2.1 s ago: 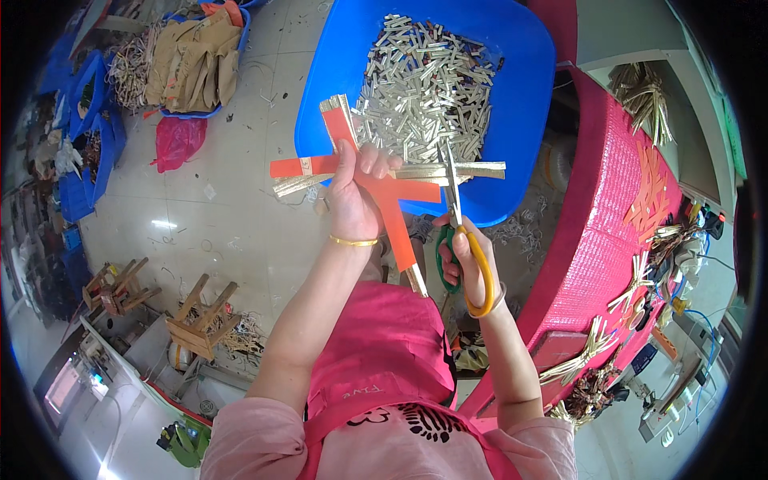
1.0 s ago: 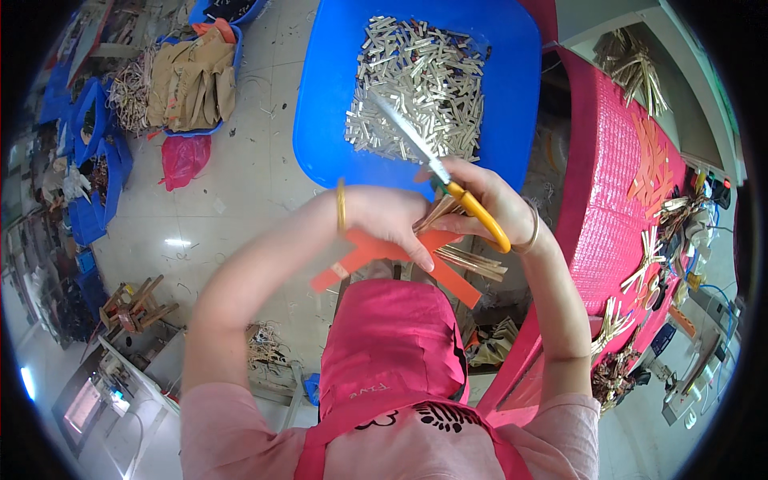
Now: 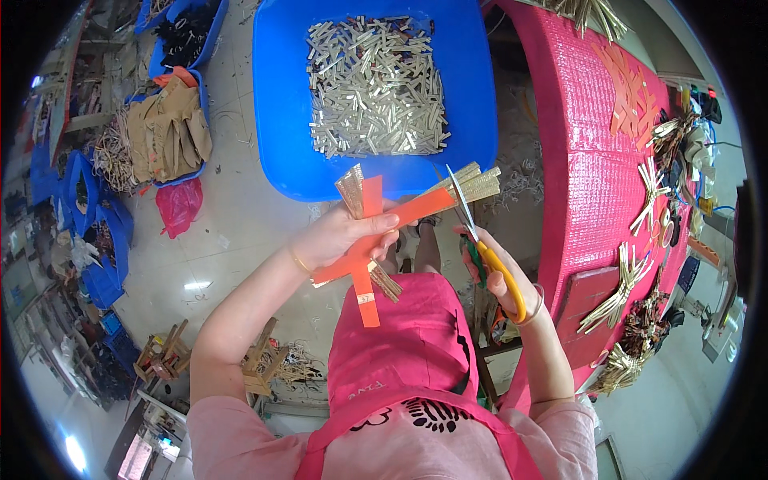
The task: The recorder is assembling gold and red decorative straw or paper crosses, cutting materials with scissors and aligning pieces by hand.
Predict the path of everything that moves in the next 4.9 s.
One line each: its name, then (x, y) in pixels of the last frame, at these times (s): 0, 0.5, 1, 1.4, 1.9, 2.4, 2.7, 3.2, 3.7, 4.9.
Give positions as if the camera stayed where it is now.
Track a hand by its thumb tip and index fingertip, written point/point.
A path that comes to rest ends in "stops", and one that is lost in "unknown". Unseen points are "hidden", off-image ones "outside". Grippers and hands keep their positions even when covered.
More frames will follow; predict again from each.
yellow and green scissors: (480, 246) (526, 265) (597, 346) (615, 343) stops
orange cross-shaped template: (364, 244) (393, 215) (627, 214) (637, 206) stops
gold woven strip cross: (379, 224) (417, 207) (645, 210) (651, 193) stops
gold woven strip cross: (624, 288) (624, 288) (624, 288) (625, 290) (625, 292) (621, 294) (619, 296) (630, 291) (630, 280) (630, 269)
left hand: (398, 216)/(408, 223) (443, 203)/(442, 201) (623, 205)/(624, 198) (644, 202)/(660, 206) (599, 295)/(600, 281) (604, 302)/(604, 289) (610, 296)/(607, 286) (620, 294)/(619, 285) (620, 287)/(618, 278) (629, 269)/(625, 257)
right hand: (493, 282)/(458, 229) (485, 278)/(493, 249) (574, 347)/(589, 347) (608, 297)/(620, 295) (618, 298)/(624, 298) (605, 291)/(616, 289) (601, 293)/(612, 290) (630, 298)/(644, 286) (641, 287)/(649, 276) (610, 276)/(621, 264)

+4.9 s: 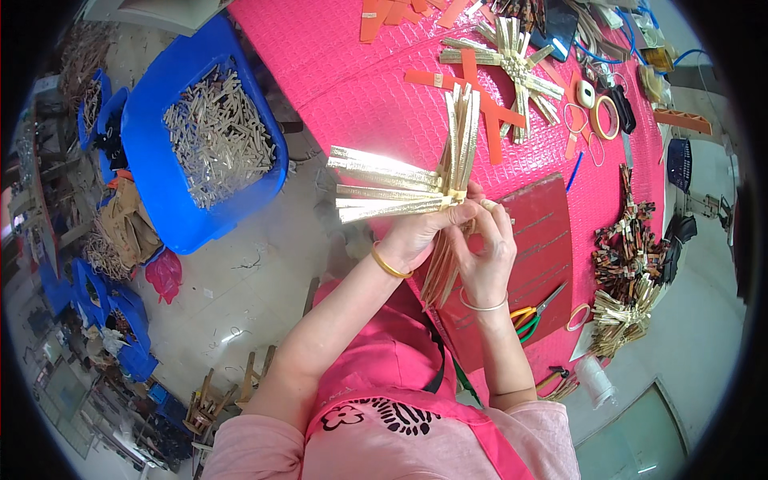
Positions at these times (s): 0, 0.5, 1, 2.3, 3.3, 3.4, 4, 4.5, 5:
yellow and green scissors: (534, 314) (534, 314) (534, 314) (534, 314) (488, 309) (351, 279) (192, 232) (178, 208) (146, 206)
orange cross-shaped template: (482, 103) (482, 103) (482, 103) (379, 177) (286, 219) (250, 229) (205, 258) (192, 251) (217, 270)
gold woven strip cross: (454, 206) (442, 198) (386, 182) (386, 176) (299, 209) (264, 216) (215, 243) (197, 240) (223, 254)
left hand: (469, 205)/(475, 185) (450, 195)/(464, 181) (386, 164)/(402, 165) (376, 153)/(393, 152) (252, 196)/(280, 186) (215, 214)/(235, 209) (165, 248)/(175, 247) (145, 247)/(157, 253) (175, 272)/(189, 267)
right hand: (456, 224)/(468, 200) (437, 216)/(451, 191) (469, 142)/(485, 114) (405, 195)/(409, 187) (467, 332)/(499, 286) (329, 328)/(357, 254) (172, 256)/(199, 228) (156, 236)/(185, 215) (118, 228)/(159, 203)

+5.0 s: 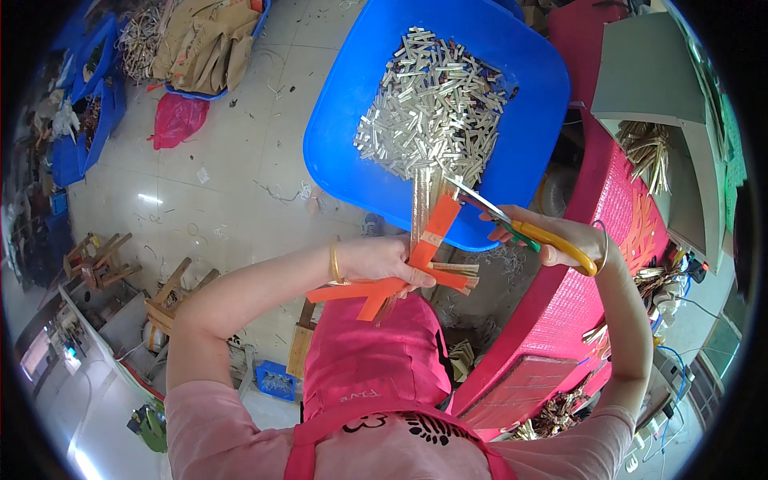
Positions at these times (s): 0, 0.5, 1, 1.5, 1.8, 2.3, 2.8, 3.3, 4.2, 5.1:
yellow and green scissors: (518, 228) (502, 214) (518, 220) (527, 221) (552, 217) (508, 277) (503, 250) (542, 209) (529, 221) (537, 314)
orange cross-shaped template: (402, 274) (401, 281) (405, 264) (422, 274) (432, 266) (426, 180) (427, 189) (434, 189) (444, 234) (435, 248)
gold woven strip cross: (414, 262) (413, 268) (420, 256) (433, 266) (443, 255) (432, 174) (431, 184) (438, 187) (458, 227) (437, 240)
left hand: (433, 283)/(432, 281) (432, 294)/(422, 292) (442, 272)/(433, 275) (451, 292)/(438, 292) (460, 277)/(449, 280) (405, 128)/(424, 117) (413, 144)/(429, 129) (421, 146)/(437, 131) (449, 315)/(456, 259) (463, 245)/(461, 247)
right hand: (542, 258)/(493, 211) (505, 255)/(487, 208) (509, 245)/(505, 221) (521, 248)/(501, 222) (538, 240)/(529, 211) (509, 291)/(470, 259) (495, 252)/(466, 241) (490, 224)/(514, 183) (481, 241)/(495, 190) (522, 328)/(490, 283)

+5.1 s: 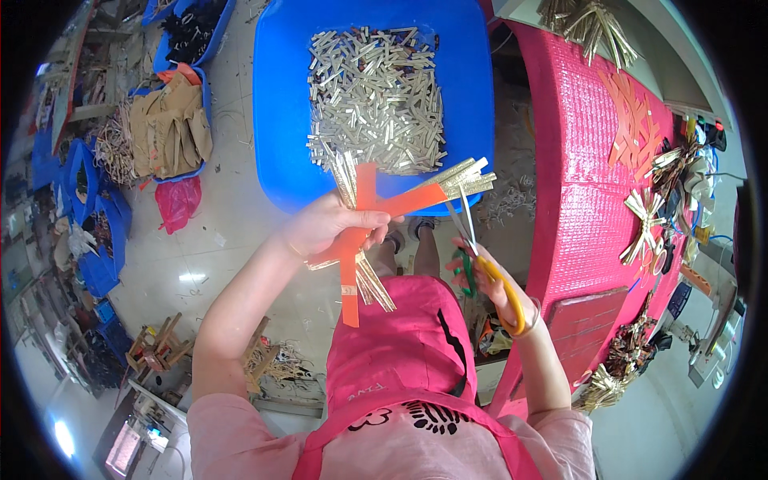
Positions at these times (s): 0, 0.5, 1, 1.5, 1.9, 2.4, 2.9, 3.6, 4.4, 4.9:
yellow and green scissors: (482, 263) (467, 249) (552, 293) (602, 351) stops
orange cross-shaped template: (358, 232) (361, 236) (400, 208) (642, 264) (661, 240) (624, 317) (639, 334) stops
gold woven strip cross: (366, 222) (366, 226) (382, 202) (631, 222) (639, 222) (633, 224) hidden hidden hidden hidden
stack of gold woven crosses: (647, 223) (647, 223) (647, 223) (647, 223) (647, 223) (633, 223) (626, 218) (639, 248) (638, 261) (640, 285)
thin white rubber band: hidden hidden hidden (644, 278) (644, 278) (644, 278) (644, 278) (644, 278) (646, 293) (640, 313)
left hand: (388, 217)/(397, 218) (391, 217)/(397, 218) (414, 209)/(413, 204) (612, 246)/(616, 240) (633, 242)/(645, 236) (628, 226)/(625, 222) (630, 225)/(629, 222) (634, 266)/(636, 247) (636, 279)/(636, 264) (629, 305)/(630, 298)
right hand: (491, 283)/(459, 242) (456, 255)/(443, 238) (534, 297)/(554, 281) (593, 344)/(606, 336) (624, 237)/(641, 232) (600, 334)/(609, 331) (628, 211)/(624, 207) (643, 239)/(636, 234) (649, 294)/(651, 292) (644, 297)/(635, 268)

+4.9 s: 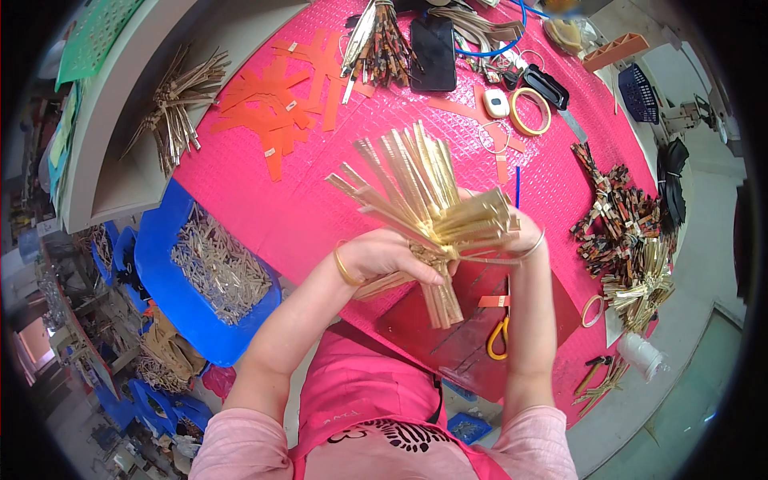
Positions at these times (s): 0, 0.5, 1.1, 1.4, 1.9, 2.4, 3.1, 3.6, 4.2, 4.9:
stack of gold woven crosses: (432, 234) (374, 250) (369, 236) (386, 228) (387, 218) (414, 204) (451, 250) (390, 215) (394, 191) (387, 191)
blue pen: (517, 187) (517, 187) (517, 187) (517, 187) (517, 187) (517, 187) (517, 187) (517, 187) (571, 214) (435, 182)
thin white rubber band: (490, 258) (380, 317) hidden hidden hidden hidden hidden hidden hidden hidden
left hand: (435, 278)/(458, 249) (363, 279)/(387, 264) (380, 264)/(395, 229) (382, 265)/(392, 249) (384, 263)/(382, 250) (411, 247)/(408, 237) (418, 228)/(421, 200) (393, 226)/(393, 202) (389, 192)/(401, 174) (376, 216)/(380, 193)
right hand: (468, 234)/(440, 201) (415, 386)/(422, 363) (406, 277)/(429, 190) (357, 253)/(397, 185) (385, 229)/(405, 195) (425, 209)/(446, 170) (450, 229)/(460, 206) (480, 237)/(484, 233) (552, 206)/(551, 206) (409, 172)/(406, 178)

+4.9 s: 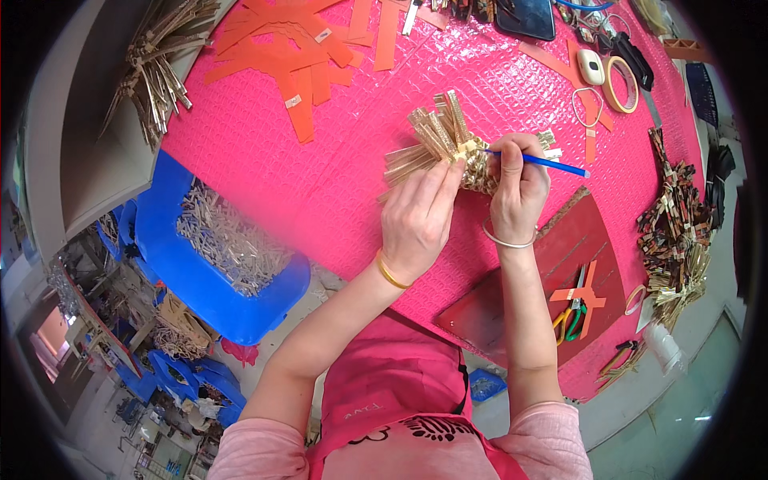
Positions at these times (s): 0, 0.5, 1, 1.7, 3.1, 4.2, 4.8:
stack of gold woven crosses: (473, 162) (473, 162) (473, 162) (468, 164) (475, 167) (480, 166) (584, 246)
blue pen: (539, 161) (523, 155) (539, 158) (514, 176) (559, 178) (617, 136) (592, 127)
left hand: (449, 191)/(457, 163) (446, 192)/(458, 165) (447, 184)/(447, 168) (441, 167)/(435, 165) (449, 173)/(433, 166) (445, 189)/(420, 159) (526, 249)/(553, 227)
right hand: (502, 141)/(494, 146) (489, 136)/(487, 141) (505, 146)/(494, 157) (470, 158)/(476, 164) (530, 162)/(520, 177) (598, 129)/(598, 134) (560, 286)/(581, 274)

